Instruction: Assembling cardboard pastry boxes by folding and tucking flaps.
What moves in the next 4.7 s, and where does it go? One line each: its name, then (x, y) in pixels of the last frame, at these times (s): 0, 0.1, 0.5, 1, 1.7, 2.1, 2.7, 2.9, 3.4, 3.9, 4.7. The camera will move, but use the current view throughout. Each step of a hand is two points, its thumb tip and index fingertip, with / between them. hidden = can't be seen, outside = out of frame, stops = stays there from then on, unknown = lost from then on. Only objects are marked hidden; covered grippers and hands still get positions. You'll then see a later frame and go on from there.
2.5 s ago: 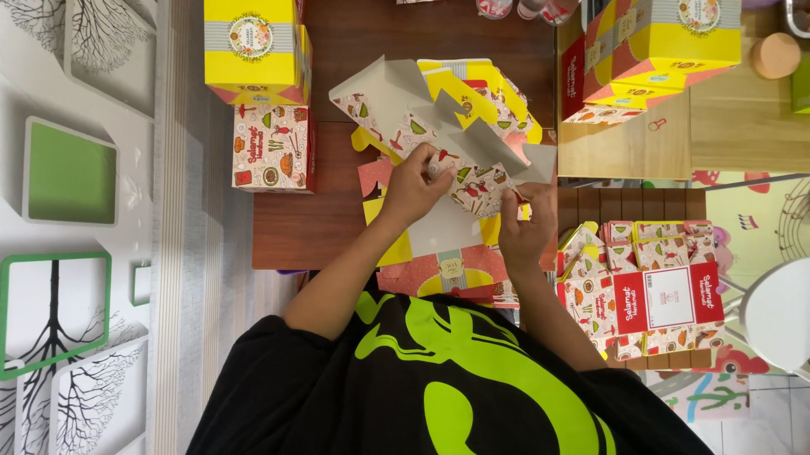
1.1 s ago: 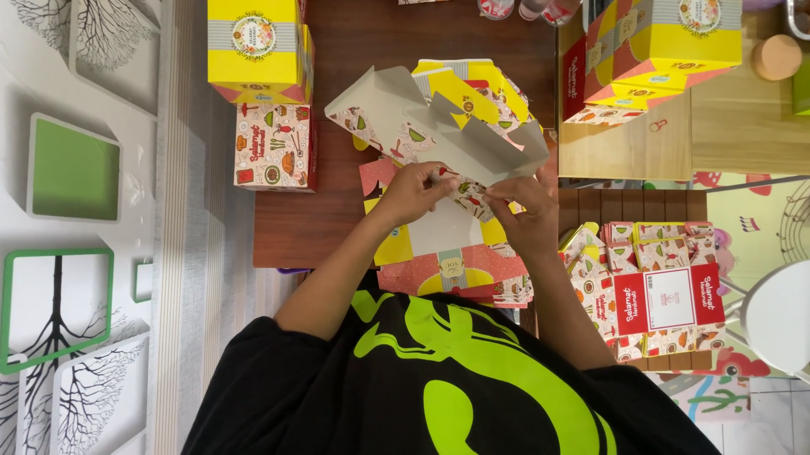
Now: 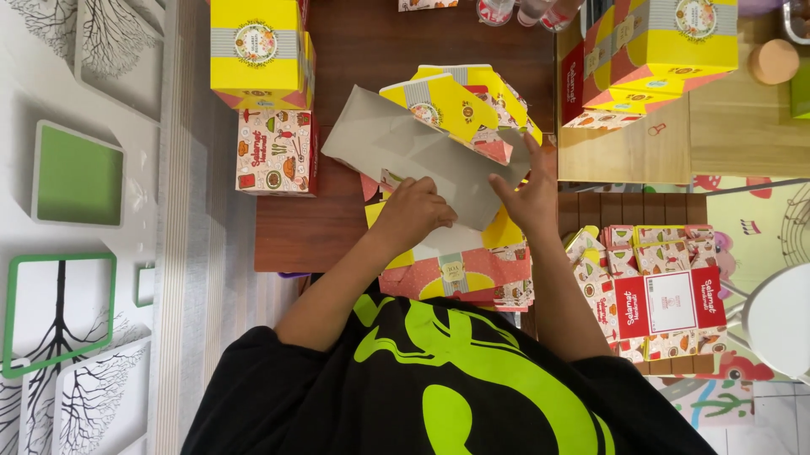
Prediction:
red and white food-print pastry box: (424, 162) (422, 162) (424, 169) (419, 162) (432, 152) (437, 145) (438, 141) (441, 145) (464, 116) (501, 166) (504, 152)
left hand: (449, 221)/(451, 219) (452, 224)/(451, 220) (449, 157)/(462, 178) (452, 175)/(459, 184) (473, 177)/(476, 179) (480, 170)/(487, 175) (494, 180)/(508, 187) (497, 181)/(513, 202) (498, 195)/(496, 198) (457, 223)/(461, 206) (441, 206)/(453, 194)
right hand: (494, 177)/(527, 133) (498, 173)/(513, 139) (512, 172)/(503, 169) (492, 197)/(484, 193) (506, 198)/(499, 196) (504, 199)/(496, 191) (511, 204)/(512, 179) (513, 207)/(522, 174) (480, 229)/(507, 190) (530, 174)/(534, 148) (521, 150)/(526, 126)

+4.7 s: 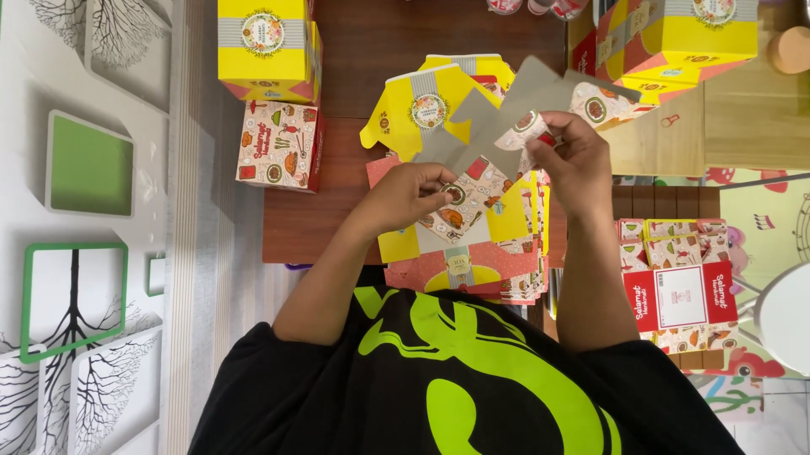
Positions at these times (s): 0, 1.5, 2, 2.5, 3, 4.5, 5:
red and white food-print pastry box: (513, 145) (494, 138) (477, 151) (469, 135) (464, 151) (439, 140) (473, 150)
left hand: (448, 200)/(461, 188) (459, 201)/(476, 158) (467, 202)/(478, 139) (468, 204)/(507, 146) (458, 215)/(470, 163) (400, 148)/(418, 151) (437, 168)/(461, 175)
right hand: (530, 143)/(535, 119) (489, 171)/(490, 167) (488, 178)/(475, 176) (489, 195)/(476, 184) (471, 211)/(466, 206) (582, 198)/(574, 198) (520, 167)/(509, 181)

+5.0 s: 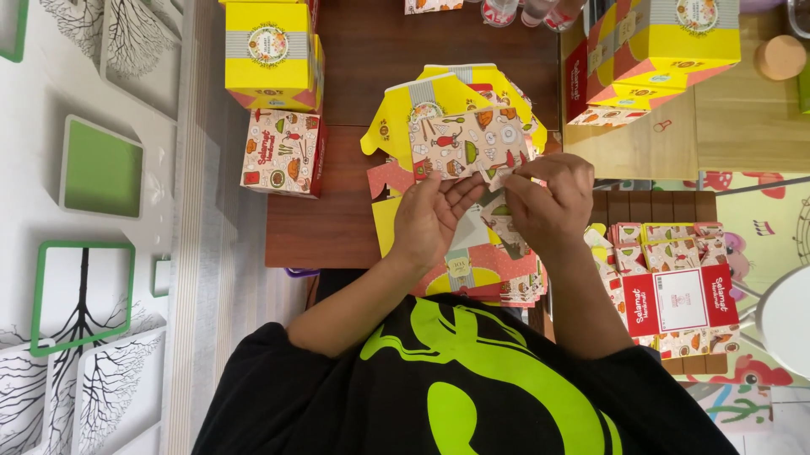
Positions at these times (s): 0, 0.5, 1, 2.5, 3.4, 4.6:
red and white food-print pastry box: (468, 152) (457, 150) (464, 164) (455, 186) (445, 178) (434, 186)
left hand: (434, 170)/(457, 176) (437, 166)/(453, 171) (445, 168)/(450, 166) (415, 258)/(413, 163) (411, 210)/(378, 167) (395, 179)/(387, 158)
right hand: (514, 167)/(503, 180) (526, 166)/(520, 166) (489, 193)/(470, 193) (504, 202)/(505, 172) (477, 212)/(505, 174) (467, 208)/(481, 180)

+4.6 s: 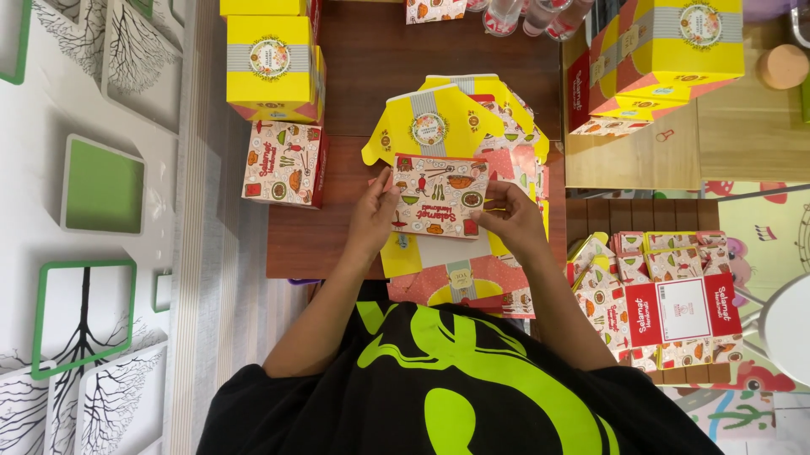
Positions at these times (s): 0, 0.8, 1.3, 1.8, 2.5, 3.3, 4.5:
red and white food-print pastry box: (438, 196) (436, 197) (432, 186) (432, 197) (433, 194) (458, 168) (459, 173)
left hand: (398, 189)/(391, 167) (397, 195)/(383, 167) (413, 230)/(373, 153) (413, 230)/(383, 170) (409, 237)/(384, 170) (444, 187)/(408, 138) (443, 184)/(414, 130)
right hand: (471, 218)/(485, 190) (468, 217)/(478, 194) (480, 220)/(488, 189) (486, 227)/(484, 212) (478, 230)/(502, 177) (484, 182)/(499, 137) (479, 193)/(499, 143)

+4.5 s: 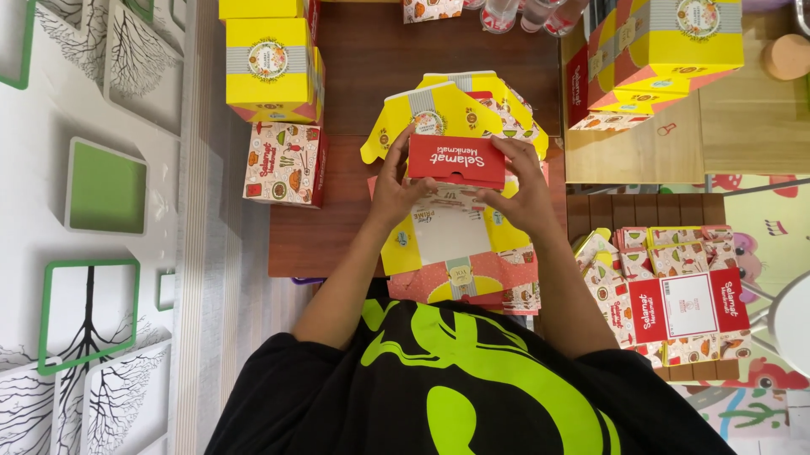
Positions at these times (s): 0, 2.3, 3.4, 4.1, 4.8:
stack of yellow pastry boxes: (273, 70) (273, 70) (289, 65) (332, 68) (452, 10)
right hand: (476, 189)/(495, 139) (464, 199)/(460, 181) (307, 81)/(321, 69) (356, 109)/(363, 91) (408, 60)/(453, 41)

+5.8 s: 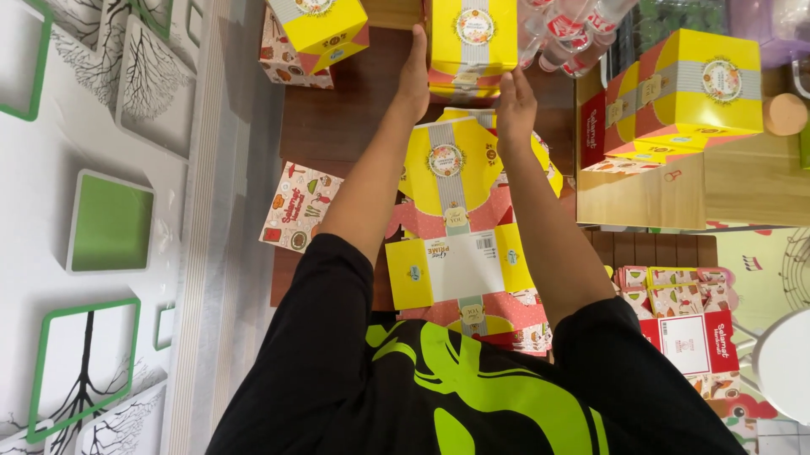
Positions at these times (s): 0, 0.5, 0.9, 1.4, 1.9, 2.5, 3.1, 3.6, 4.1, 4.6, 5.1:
yellow pastry box: (320, 24) (318, 32) (355, 38) (383, 56) (390, 60) (400, 98) stops
stack of food-print pastry boxes: (289, 57) (289, 57) (289, 57) (289, 57) (289, 57) (292, 38) (388, 32) (396, 57) stops
red and white food-print pastry box: (300, 206) (300, 206) (300, 206) (300, 206) (300, 206) (300, 206) (300, 206) (300, 206) (320, 191) (389, 36) (393, 38)
left hand: (420, 33)/(450, 33) (317, 34)/(334, 53) (334, 41)/(357, 61) (375, 61)/(365, 79) (368, 71)/(352, 70) (315, 59)/(258, 34) (414, 46)/(352, 20) (324, 108)/(292, 69) (315, 200)/(290, 179) (361, 9)/(356, 6) (349, 18)/(346, 12)
right hand: (504, 73)/(502, 65) (489, 111)/(512, 92) (496, 147)/(515, 129) (501, 161)/(517, 143) (502, 166)/(519, 148) (507, 172)/(523, 157) (513, 173)/(527, 159) (449, 192)/(452, 177) (350, 230)/(365, 178) (464, 131)/(480, 91) (533, 126)/(542, 109)

